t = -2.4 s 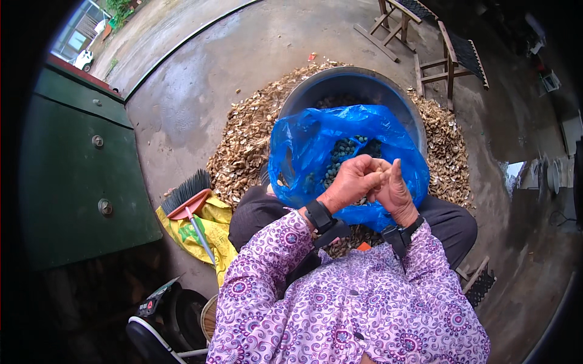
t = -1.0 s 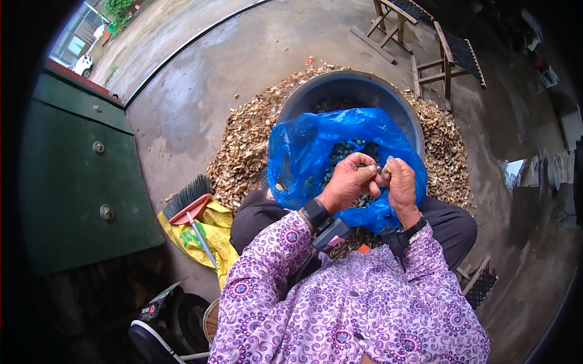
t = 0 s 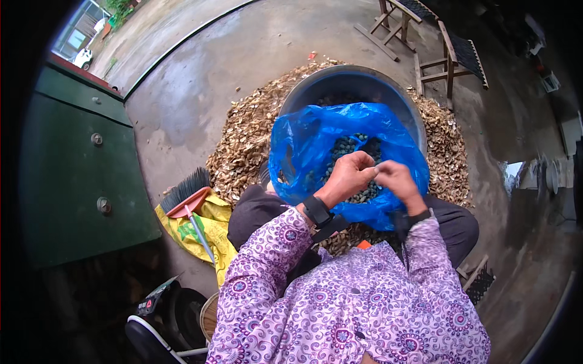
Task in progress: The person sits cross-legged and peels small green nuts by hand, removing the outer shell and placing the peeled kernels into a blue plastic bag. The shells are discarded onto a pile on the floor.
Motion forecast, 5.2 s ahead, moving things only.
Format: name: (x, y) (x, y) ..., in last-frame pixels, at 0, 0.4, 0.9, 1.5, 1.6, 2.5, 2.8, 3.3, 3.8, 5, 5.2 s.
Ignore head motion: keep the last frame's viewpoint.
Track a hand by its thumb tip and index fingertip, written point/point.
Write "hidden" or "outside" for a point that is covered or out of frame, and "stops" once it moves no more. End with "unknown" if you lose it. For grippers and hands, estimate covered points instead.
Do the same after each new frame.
left hand: (376, 170)/(373, 167) (372, 172)/(370, 169) (373, 171)/(371, 170) (379, 176)/(375, 172) (379, 176)/(376, 172) (382, 180)/(381, 177) (382, 176)/(382, 172) (377, 174)/(375, 175) (371, 162)/(367, 161) (368, 167)/(366, 166) (366, 170)/(364, 167)
right hand: (391, 172)/(386, 168) (370, 194)/(369, 189) (376, 177)/(373, 173) (384, 169)/(380, 170) (382, 171)/(379, 171) (375, 184)/(359, 160) (391, 161)/(365, 156) (380, 159)/(366, 172) (382, 162)/(379, 167) (379, 163)/(375, 164) (383, 178)/(384, 174)

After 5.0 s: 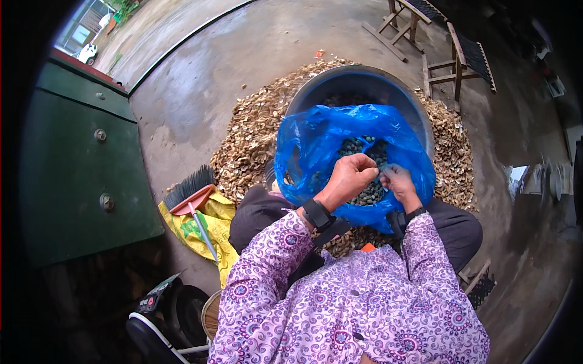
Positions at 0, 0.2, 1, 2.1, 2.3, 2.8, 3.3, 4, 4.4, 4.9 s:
left hand: (375, 169)/(373, 168) (373, 173)/(371, 169) (372, 177)/(371, 173) (389, 174)/(382, 175) (389, 177)/(383, 179) (383, 179)/(380, 182) (380, 168)/(378, 168) (375, 159)/(375, 157) (358, 164)/(359, 165) (359, 172)/(361, 171)
right hand: (385, 165)/(381, 166) (389, 179)/(389, 176) (387, 178)/(388, 179) (392, 168)/(390, 175) (392, 171)/(390, 178) (386, 172)/(386, 179) (398, 164)/(394, 174) (471, 151)/(452, 141) (378, 175)/(383, 159) (370, 165)/(378, 154)

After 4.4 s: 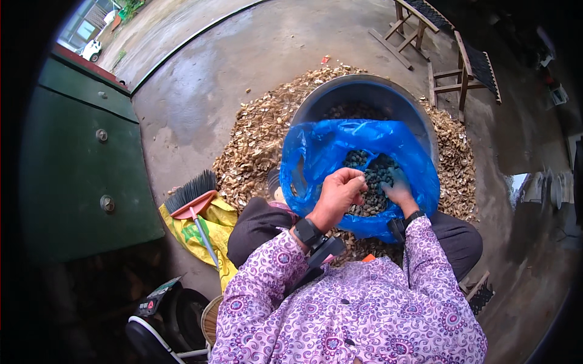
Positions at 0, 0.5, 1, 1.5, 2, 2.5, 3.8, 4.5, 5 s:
left hand: (364, 177)/(365, 177) (365, 185)/(366, 184) (378, 181)/(379, 181) (360, 188)/(363, 188) (360, 192)/(363, 193) (386, 167)/(387, 166) (392, 167)/(392, 166) (410, 178)/(406, 176) (419, 179)/(417, 181)
right hand: (382, 185)/(388, 169) (374, 175)/(382, 163) (364, 203)/(366, 193) (382, 171)/(390, 160) (376, 164)/(382, 154) (369, 200)/(370, 193) (390, 185)/(386, 186) (417, 166)/(405, 162) (423, 172)/(420, 178)

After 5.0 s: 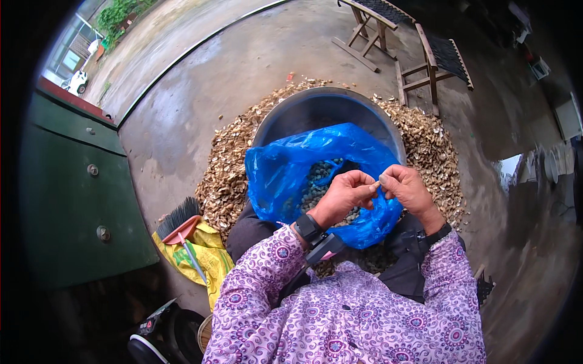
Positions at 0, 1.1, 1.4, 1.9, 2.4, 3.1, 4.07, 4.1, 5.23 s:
small peanut pod: (376, 184) (364, 190) (365, 187) (362, 191) (361, 189) hidden (351, 188) (351, 189) hidden
left hand: (377, 185)/(377, 186) (364, 196)/(363, 195) (364, 190)/(363, 189) (360, 192)/(361, 189) (364, 195)/(364, 191) (362, 184)/(361, 186) (351, 188)/(347, 188) (352, 189)/(347, 189) (342, 185)/(344, 185)
right hand: (382, 177)/(381, 183) (366, 183)/(373, 191) (368, 179)/(370, 188) (365, 187)/(366, 195) (362, 184)/(367, 194) (361, 176)/(368, 185) (352, 179)/(354, 190) (351, 181)/(353, 191) (358, 216)/(360, 210)

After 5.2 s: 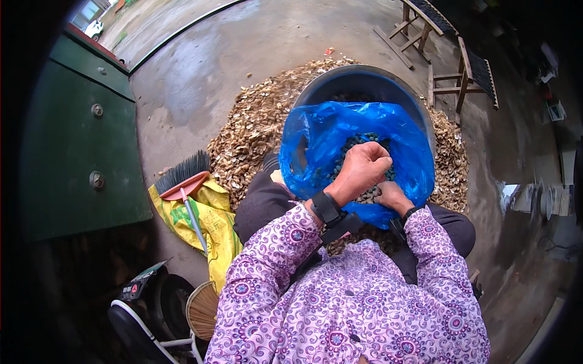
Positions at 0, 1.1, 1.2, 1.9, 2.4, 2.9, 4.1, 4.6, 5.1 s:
small peanut pod: hidden (394, 176) (394, 176) (394, 178) (401, 170) (399, 170) (393, 173) (391, 173) (375, 177)
left hand: (388, 161)/(388, 161) (395, 177)/(391, 179) (396, 178)/(392, 181) (399, 176)/(394, 184) (403, 167)/(401, 170) (401, 171)/(397, 168) (397, 172)/(395, 168) (393, 174)/(392, 171) (372, 170)/(369, 172)
right hand: (376, 199)/(378, 194) (402, 166)/(397, 171) (402, 167)/(397, 172) (409, 165)/(397, 177) (411, 162)/(397, 172) (406, 162)/(399, 173) (402, 163)/(401, 176) (396, 166)/(397, 179) (380, 170)/(377, 176)

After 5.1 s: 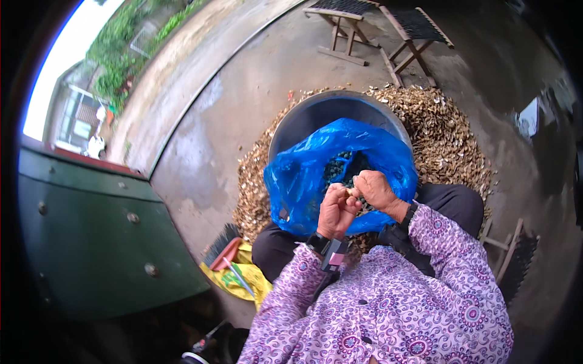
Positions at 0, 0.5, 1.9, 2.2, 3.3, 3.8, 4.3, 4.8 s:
left hand: (343, 187)/(342, 191) (339, 184)/(341, 187) (375, 231)/(373, 236) (367, 194)/(365, 193) (354, 189)/(356, 187) (355, 191)/(360, 192) (357, 191)/(358, 192) (350, 186)/(349, 185)
right hand: (355, 182)/(358, 188) (359, 170)/(359, 181) (380, 163)/(361, 182) (381, 162)/(353, 177) (357, 183)/(348, 189) (365, 180)/(349, 193) (365, 180)/(337, 193) (355, 176)/(350, 190)

